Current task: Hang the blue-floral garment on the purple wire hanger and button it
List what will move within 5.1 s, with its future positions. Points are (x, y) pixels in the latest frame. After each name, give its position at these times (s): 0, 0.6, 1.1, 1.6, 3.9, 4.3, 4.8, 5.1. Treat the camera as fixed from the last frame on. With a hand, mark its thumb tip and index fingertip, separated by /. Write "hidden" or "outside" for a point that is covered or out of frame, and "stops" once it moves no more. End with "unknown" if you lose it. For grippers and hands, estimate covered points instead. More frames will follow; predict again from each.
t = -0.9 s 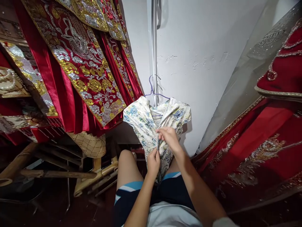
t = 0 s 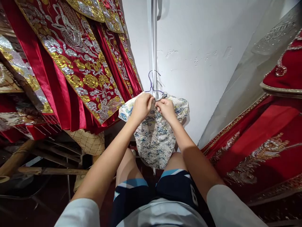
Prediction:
blue-floral garment: (155, 131) (162, 126) (161, 147) (153, 144) (153, 126) (116, 164) (151, 127) (158, 131)
purple wire hanger: (153, 91) (153, 91) (153, 91) (153, 91) (133, 90) (131, 127) (156, 87) (154, 98)
left hand: (152, 96)/(153, 99) (138, 124)/(137, 128) (159, 122)/(160, 125) (143, 143)/(134, 147) (127, 92)/(126, 101) (150, 105)/(150, 116) (137, 135)/(136, 132) (149, 145)/(144, 139)
right hand: (156, 104)/(155, 108) (166, 127)/(164, 130) (162, 134)/(158, 133) (163, 109)/(162, 111) (183, 89)/(163, 97) (164, 124)/(162, 128) (191, 94)/(190, 102) (195, 116)/(197, 116)

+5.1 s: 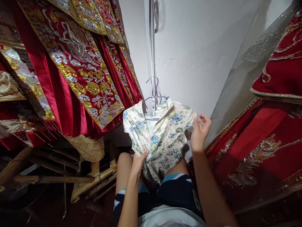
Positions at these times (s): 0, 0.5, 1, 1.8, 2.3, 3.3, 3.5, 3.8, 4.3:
blue-floral garment: (158, 136) (151, 135) (150, 136) (150, 136) (153, 133) (152, 130) (160, 129) (170, 127) (162, 157)
left hand: (149, 150)/(145, 143) (156, 155)/(151, 147) (158, 157)/(154, 153) (135, 151)/(128, 149) (155, 151)/(154, 154) unknown
right hand: (194, 120)/(196, 120) (154, 144)/(161, 150) (159, 143)/(161, 144) (159, 150)/(157, 153) (160, 118)/(160, 121) (157, 128)/(156, 132) (165, 131)/(165, 134) (184, 134)/(184, 138) (164, 137)/(159, 139)

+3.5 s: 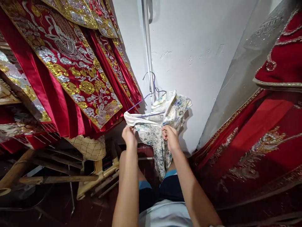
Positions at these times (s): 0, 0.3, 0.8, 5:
blue-floral garment: (159, 125) (169, 122) (162, 153) (147, 136)
left hand: (134, 124)/(135, 127) (149, 130)/(150, 133) (163, 126)/(164, 128) unknown
right hand: (164, 127)/(164, 131) (183, 130)/(183, 133) (164, 133)/(158, 135) (174, 146)/(174, 142)

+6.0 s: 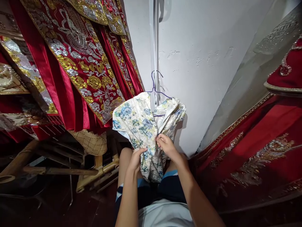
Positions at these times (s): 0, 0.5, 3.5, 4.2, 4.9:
blue-floral garment: (149, 131) (156, 127) (162, 160) (152, 140) (152, 139)
right hand: (156, 138)/(159, 143) (154, 141)/(156, 145) (160, 146)/(157, 146) (168, 112)/(167, 115) (171, 118)/(173, 121)

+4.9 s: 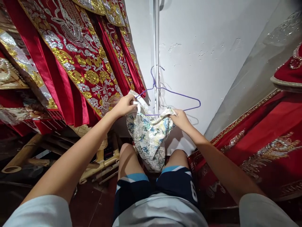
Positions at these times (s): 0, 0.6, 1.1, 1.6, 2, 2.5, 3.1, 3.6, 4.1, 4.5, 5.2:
blue-floral garment: (151, 136) (155, 127) (161, 128) (159, 127) (155, 119) (116, 162) (154, 126) (155, 126) (152, 129) (152, 125) (157, 125)
purple wire hanger: (161, 100) (150, 92) (150, 91) (149, 91) (133, 84) (124, 128) (152, 86) (156, 94) stops
left hand: (134, 107)/(133, 105) (131, 98)/(131, 95) (137, 96)/(138, 99) (130, 98)/(130, 103) (129, 93)/(125, 100) (143, 98)/(149, 114) (142, 135)/(141, 130) (155, 144)/(151, 136) (155, 146)/(150, 137) (154, 145)/(154, 142) (155, 140)/(156, 141)
right hand: (171, 116)/(172, 118) (185, 102)/(189, 104) unknown

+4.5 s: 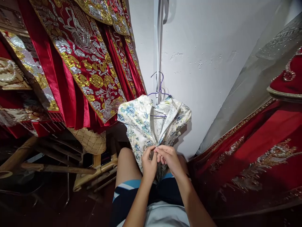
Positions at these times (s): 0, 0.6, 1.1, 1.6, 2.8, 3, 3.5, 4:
blue-floral garment: (153, 129) (158, 129) (159, 130) (159, 131) (158, 147) (150, 150) (150, 135) (153, 142)
left hand: (155, 150)/(155, 147) (156, 144)/(157, 145) (158, 99)/(158, 102) (131, 127)/(131, 125) unknown
right hand: (156, 148)/(155, 154) (161, 104)/(159, 108) (162, 112)/(162, 117) (162, 141)/(162, 146) (167, 110)/(164, 109) (161, 114)/(162, 119) (174, 116)/(175, 120) (167, 121)/(169, 125)

